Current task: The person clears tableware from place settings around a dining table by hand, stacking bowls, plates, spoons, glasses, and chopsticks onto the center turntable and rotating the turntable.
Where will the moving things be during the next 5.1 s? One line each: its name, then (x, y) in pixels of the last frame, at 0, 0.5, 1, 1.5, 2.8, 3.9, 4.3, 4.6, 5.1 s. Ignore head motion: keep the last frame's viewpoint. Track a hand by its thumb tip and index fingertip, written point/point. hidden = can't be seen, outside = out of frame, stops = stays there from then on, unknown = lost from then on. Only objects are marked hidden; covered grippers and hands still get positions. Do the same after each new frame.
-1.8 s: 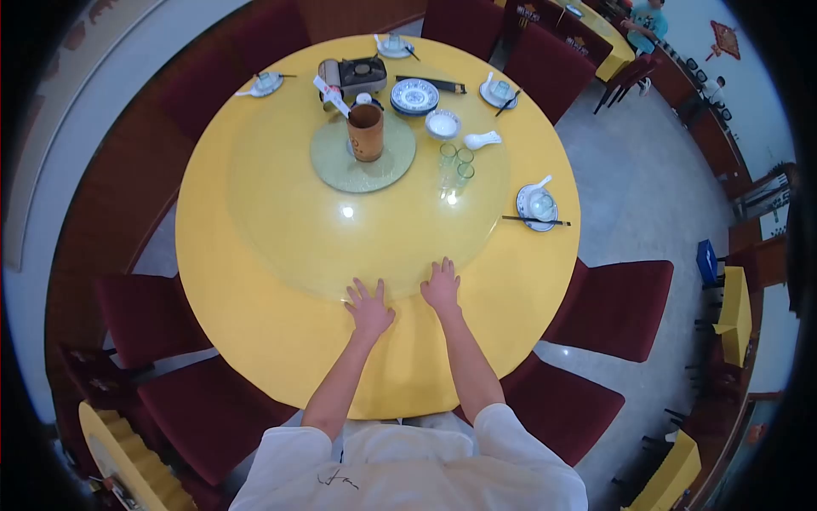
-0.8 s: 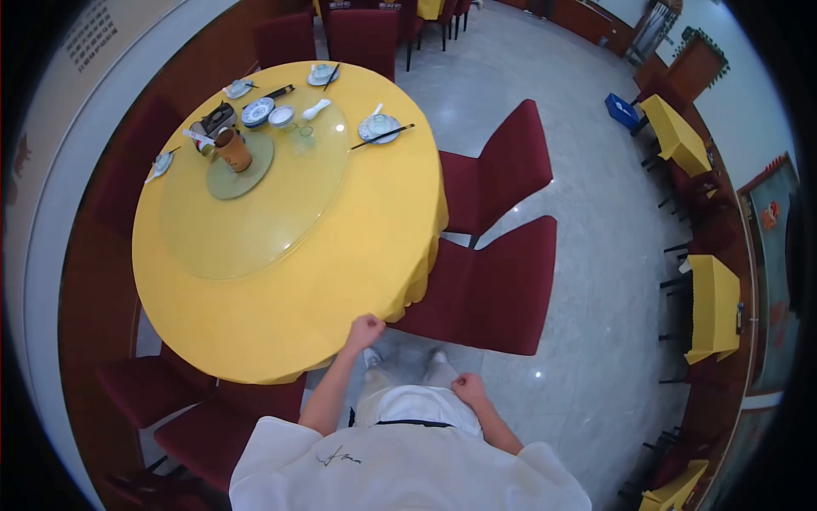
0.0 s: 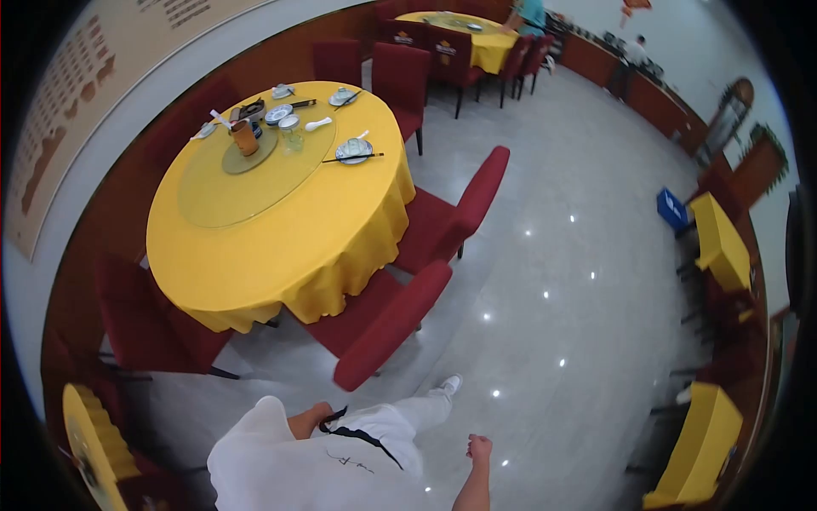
green drinking glass: (355, 147) (355, 147) (355, 147) (355, 147) (355, 147) (331, 125) (312, 132) (309, 133) (306, 134)
left hand: (335, 421)/(330, 420) (496, 301)/(490, 304) (516, 282)/(514, 289) (506, 199)/(504, 207) (404, 140)/(404, 143) (334, 110)/(326, 121) (320, 119)/(313, 128) (337, 129)/(335, 133) (352, 137)/(352, 141)
right hand: (470, 435)/(470, 437) (568, 390)/(568, 393) (593, 229)/(594, 231) (537, 149)/(537, 151) (371, 122)/(360, 123) (339, 117)/(327, 114) (316, 126)/(307, 124) (313, 130)/(305, 127) (311, 133)/(303, 129)

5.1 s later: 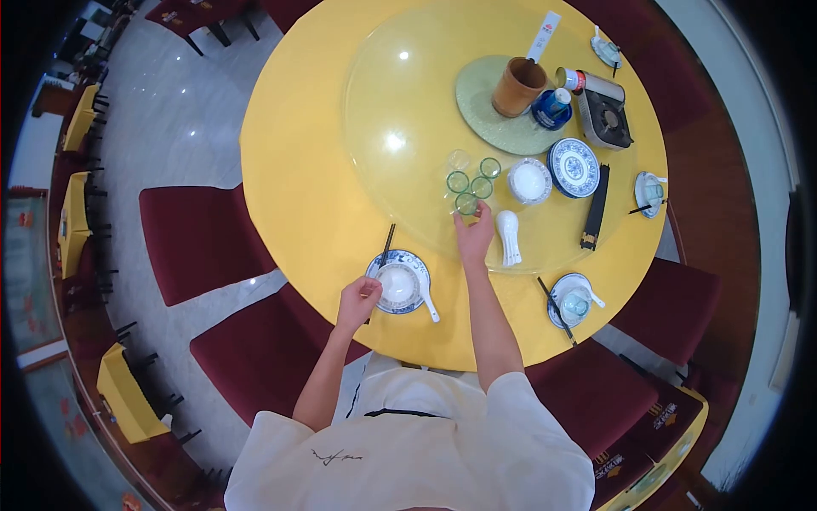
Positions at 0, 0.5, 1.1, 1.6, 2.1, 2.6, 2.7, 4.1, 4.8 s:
small white bowl: (397, 284) (397, 284) (403, 286) (524, 231) (535, 182) stops
white ceramic spoon: (429, 304) (429, 304) (429, 304) (429, 304) hidden hidden hidden (435, 295) (503, 226)
left hand: (381, 289)/(378, 286) (381, 293)/(373, 279) (389, 290)/(384, 279) (521, 232)/(515, 212) (543, 183)/(536, 164) (540, 183)/(535, 165) (539, 184)/(534, 166) (438, 285)/(424, 276) (509, 228)/(498, 216)
right hand: (456, 215)/(478, 202) (431, 265)/(439, 258) (425, 284)/(429, 274) (546, 238)/(549, 233) (555, 191)/(561, 186) (549, 190)/(555, 186) (549, 189)/(555, 185) (446, 312)/(450, 304) (505, 252)/(511, 245)

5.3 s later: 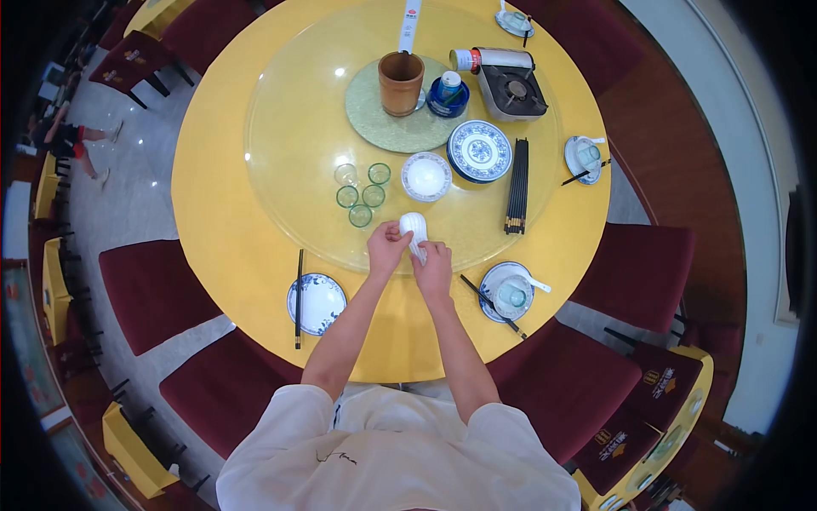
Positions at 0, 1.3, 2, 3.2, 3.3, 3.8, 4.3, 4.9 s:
pair of black chopsticks: (299, 299) (257, 302) (404, 332) (546, 187) (546, 186) (549, 183) hidden hidden
left hand: (411, 234)/(398, 225) (281, 314)/(280, 309) (417, 337)/(414, 316) (404, 324)/(402, 321) (404, 323)/(401, 320) (405, 320)/(402, 317) (314, 322)/(304, 317) (308, 324)/(299, 320)
right hand: (414, 258)/(422, 246) (307, 330)/(312, 324) (394, 361)/(406, 348) (527, 214)/(533, 214) (528, 213)/(533, 213) (535, 209)/(537, 204) (517, 201)/(537, 193) (485, 227)/(487, 223)

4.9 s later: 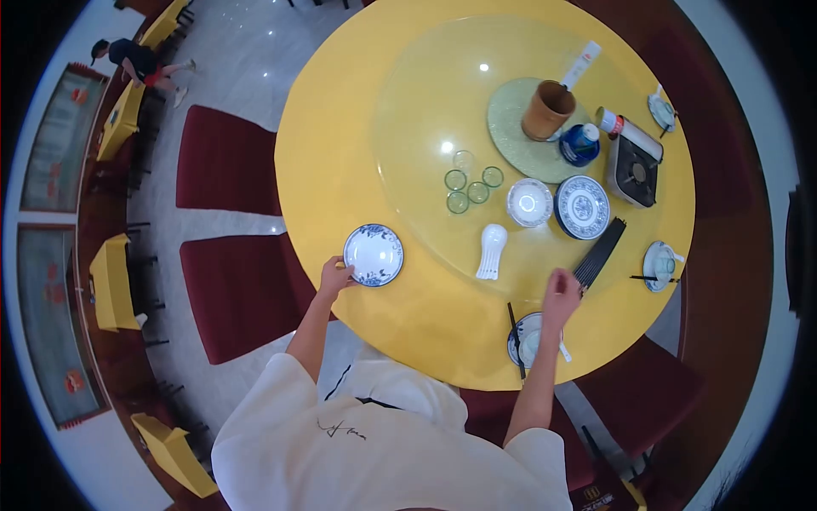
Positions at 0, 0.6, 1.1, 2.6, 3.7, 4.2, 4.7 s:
blue and white plate: (373, 254) (405, 268) (579, 236) (588, 206) stops
left hand: (353, 267)/(347, 259) (375, 269)/(375, 258) (564, 219)/(567, 206) (588, 208)/(590, 196) (387, 357)/(386, 352) (454, 393)/(453, 390) (500, 360)/(500, 356)
right hand: (556, 273)/(559, 271) (436, 280)/(441, 270) (598, 264)/(602, 262) (607, 237)/(610, 238) (466, 419)/(469, 417) (524, 398)/(541, 391) (507, 390)/(506, 388)

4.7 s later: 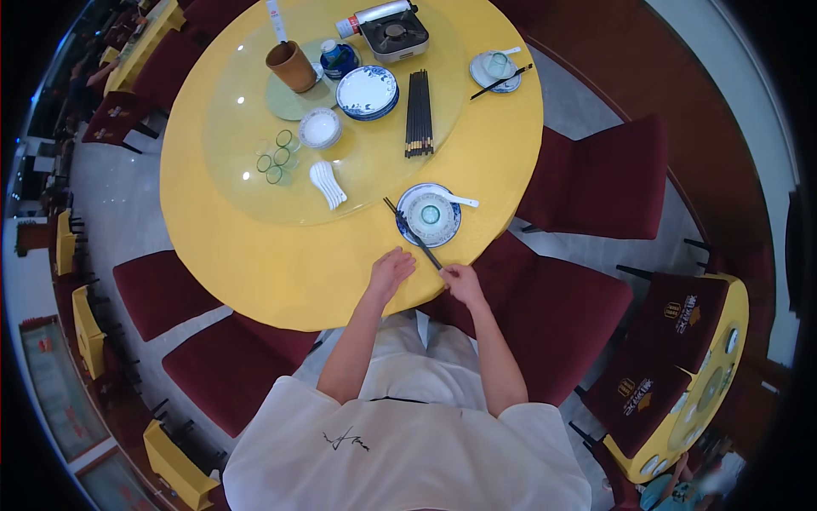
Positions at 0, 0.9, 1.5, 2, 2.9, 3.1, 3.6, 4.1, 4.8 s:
pair of black chopsticks: (414, 234) (426, 106) hidden hidden hidden hidden hidden hidden hidden
left hand: (398, 251)/(403, 250) (397, 142)/(398, 139) (402, 122)/(398, 115) (406, 122)/(403, 107) (406, 122)/(406, 113) (407, 122)/(407, 114) (408, 123)/(408, 117) (409, 121)/(408, 115) (414, 123)/(412, 112)
right hand: (440, 272)/(441, 273) (423, 130)/(423, 138) (406, 136)/(416, 137) (419, 131)/(433, 115) (427, 133)/(440, 119) (427, 133)/(438, 120) (424, 131)/(434, 114) stops

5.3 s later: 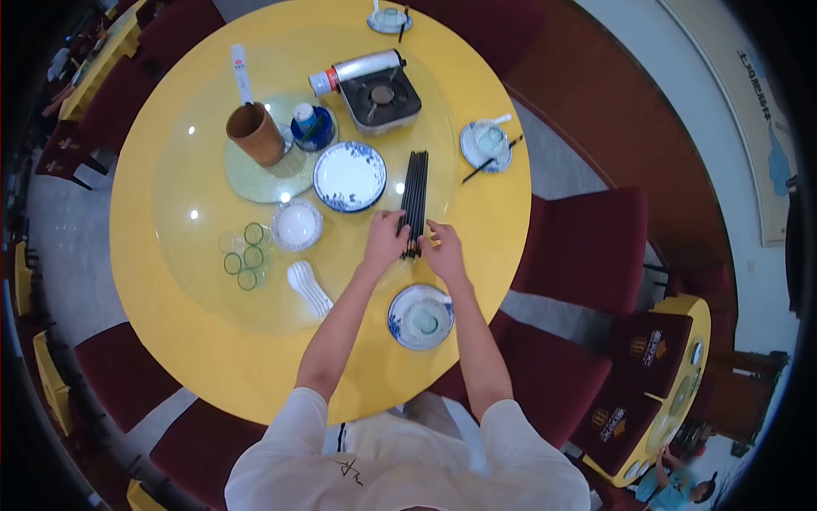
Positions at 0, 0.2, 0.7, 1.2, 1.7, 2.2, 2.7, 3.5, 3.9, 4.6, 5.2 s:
green drinking glass: (426, 322) (426, 322) (423, 321) (310, 332) (266, 280) (262, 275) stops
small white bowl: (424, 319) (424, 319) (424, 319) (424, 319) (424, 319) (424, 319) (424, 319) (314, 257) (294, 219) stops
left hand: (405, 226)/(401, 212) (393, 273)/(388, 264) (411, 331)/(397, 318) (306, 340)/(293, 325) (272, 295)/(257, 269) (266, 289)/(256, 265) (325, 319)/(316, 297) (296, 262)/(286, 242) (271, 224)/(271, 204) (299, 264)/(295, 247) (403, 353)/(403, 345)
right hand: (423, 237)/(429, 222) (458, 298)/(462, 285) (423, 337)/(429, 313) (325, 359)/(328, 336) (377, 340)/(380, 330) (388, 342)/(390, 334) (447, 324)/(454, 312) (337, 259)/(341, 245) (310, 222)/(316, 210) (385, 264)/(387, 250) (455, 313)/(458, 308)

